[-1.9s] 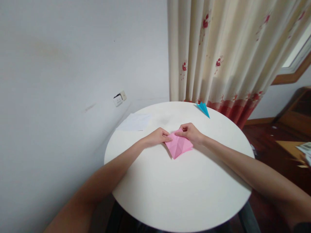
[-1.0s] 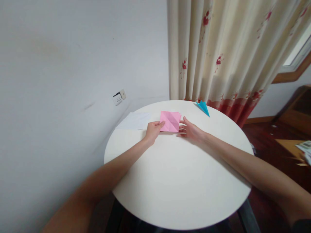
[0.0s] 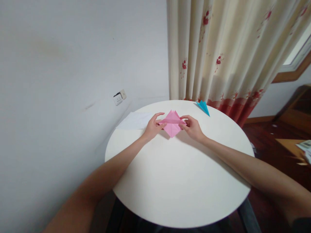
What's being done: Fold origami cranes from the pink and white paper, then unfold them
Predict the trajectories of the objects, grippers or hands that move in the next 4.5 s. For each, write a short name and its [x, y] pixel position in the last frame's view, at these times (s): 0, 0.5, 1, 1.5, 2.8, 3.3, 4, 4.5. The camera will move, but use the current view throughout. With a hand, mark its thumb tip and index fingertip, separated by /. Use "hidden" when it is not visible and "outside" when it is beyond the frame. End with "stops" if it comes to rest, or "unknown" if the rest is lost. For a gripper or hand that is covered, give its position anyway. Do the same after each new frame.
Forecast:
pink origami paper: [173, 123] [172, 122] [173, 123] [173, 122] [173, 130] [175, 126] [170, 124] [170, 130]
left hand: [168, 124]/[164, 114] [164, 122]/[167, 123] [171, 126]/[169, 118] [169, 124]/[168, 120] [174, 128]/[173, 131] [175, 128]/[176, 130] [170, 123]/[169, 130] [171, 124]/[173, 127]
right hand: [180, 124]/[180, 120] [182, 123]/[178, 125] [178, 127]/[176, 121] [178, 125]/[177, 120] [177, 124]/[176, 129] [176, 126]/[177, 130] [181, 120]/[179, 128] [174, 130]/[177, 136]

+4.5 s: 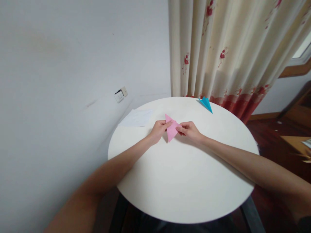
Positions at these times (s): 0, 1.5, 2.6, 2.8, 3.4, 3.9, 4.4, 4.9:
pink origami paper: [172, 128] [172, 131] [180, 119] [183, 117] [175, 124] stops
left hand: [173, 122]/[175, 125] [165, 115]/[168, 117] [177, 130]/[176, 134] [174, 124]/[174, 130] [172, 121]/[177, 125] [172, 121]/[176, 126] [175, 125]/[177, 125] [175, 126]/[177, 123]
right hand: [176, 128]/[179, 134] [177, 128]/[181, 135] [185, 118]/[185, 126] [187, 116]/[188, 124] [179, 123]/[181, 130] [179, 123]/[181, 130] [179, 122]/[181, 129] [179, 126]/[184, 126]

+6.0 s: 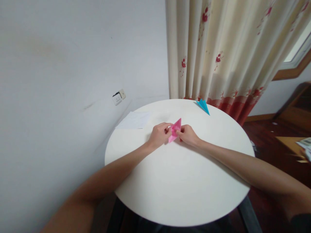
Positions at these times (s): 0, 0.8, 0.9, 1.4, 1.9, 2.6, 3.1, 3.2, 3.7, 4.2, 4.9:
pink origami paper: [175, 130] [173, 130] [173, 129] [174, 129] [175, 127] [174, 135] [172, 131] [173, 131] [169, 130] [168, 128] [172, 132]
left hand: [170, 130]/[174, 126] [167, 128]/[174, 124] [167, 128]/[173, 123] [167, 128]/[174, 125] [176, 131]/[169, 118] [175, 131]/[175, 132] [172, 127]/[173, 129] [173, 128]/[174, 131] [169, 124]/[171, 127] [167, 122]/[168, 122] [172, 126]/[174, 126]
right hand: [176, 131]/[178, 137] [180, 130]/[182, 134] [180, 129]/[181, 133] [175, 127]/[176, 133] [177, 126]/[178, 131] [175, 129]/[180, 136] [172, 136]/[173, 140] [172, 136]/[172, 141] [172, 137]/[173, 139] [172, 133]/[176, 140] [175, 129]/[178, 132]

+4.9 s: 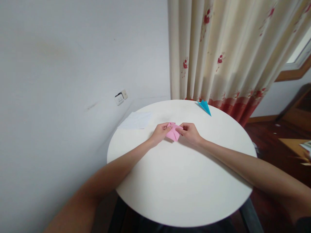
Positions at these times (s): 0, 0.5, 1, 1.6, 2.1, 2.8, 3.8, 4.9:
pink origami paper: [173, 132] [174, 129] [174, 128] [175, 125] [174, 126] [175, 127] [174, 129] [175, 125]
left hand: [174, 126]/[176, 126] [173, 126]/[171, 119] [174, 128]/[173, 126] [173, 129]/[172, 122] [170, 123]/[171, 124] [171, 124]/[170, 120] [174, 126]/[174, 122] [172, 127]/[172, 122]
right hand: [177, 129]/[179, 132] [179, 127]/[179, 124] [179, 130]/[174, 124] [180, 126]/[176, 120] [180, 124]/[178, 127] [181, 124]/[180, 121] stops

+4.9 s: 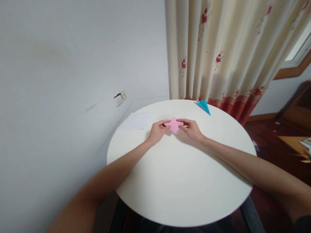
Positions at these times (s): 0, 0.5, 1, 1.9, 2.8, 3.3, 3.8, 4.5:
pink origami paper: [174, 125] [174, 126] [175, 127] [174, 130] [174, 126] [177, 122] [180, 119] [170, 136]
left hand: [171, 126]/[171, 122] [172, 127]/[172, 124] [172, 127]/[172, 126] [175, 131]/[176, 132] [175, 129]/[172, 136] [173, 128]/[173, 133] [169, 125]/[170, 129] [173, 127]/[174, 130]
right hand: [179, 125]/[177, 121] [179, 125]/[177, 123] [179, 126]/[178, 127] [181, 121]/[180, 131] [176, 128]/[179, 134] [179, 124]/[181, 130] [182, 121]/[184, 127] [174, 135]/[181, 139]

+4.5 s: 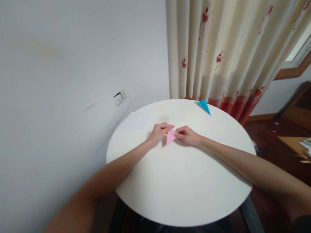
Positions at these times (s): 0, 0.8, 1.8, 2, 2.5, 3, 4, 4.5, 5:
pink origami paper: [171, 136] [174, 127] [174, 127] [174, 126] [174, 126] [175, 127] [176, 127] [172, 129] [175, 128]
left hand: [173, 126]/[174, 130] [172, 125]/[173, 132] [172, 125]/[174, 132] [172, 124]/[174, 132] [172, 125]/[175, 131] [174, 127]/[177, 132] [175, 131]/[178, 131] [172, 129]/[171, 136] [172, 129]/[175, 123]
right hand: [174, 135]/[181, 139] [177, 127]/[180, 133] [177, 127]/[178, 132] [177, 127]/[178, 132] [177, 127]/[178, 131] [177, 127]/[177, 130] [177, 127]/[176, 129] [175, 128]/[178, 127] [178, 128]/[176, 126]

